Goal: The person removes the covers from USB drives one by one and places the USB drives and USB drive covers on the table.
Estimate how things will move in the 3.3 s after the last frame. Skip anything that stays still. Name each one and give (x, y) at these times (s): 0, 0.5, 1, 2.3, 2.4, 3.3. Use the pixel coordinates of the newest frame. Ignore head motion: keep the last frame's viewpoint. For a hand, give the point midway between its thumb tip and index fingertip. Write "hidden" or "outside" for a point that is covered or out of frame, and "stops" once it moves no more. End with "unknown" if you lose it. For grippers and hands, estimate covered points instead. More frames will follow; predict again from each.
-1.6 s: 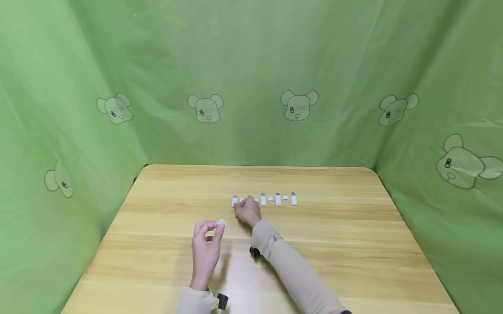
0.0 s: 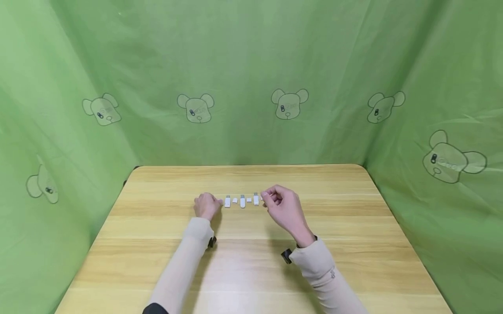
left hand: (233, 203) (233, 201) (234, 196) (247, 174) (256, 185) (272, 239)
right hand: (274, 195) (289, 202) (298, 207) (327, 189) (315, 196) (288, 233)

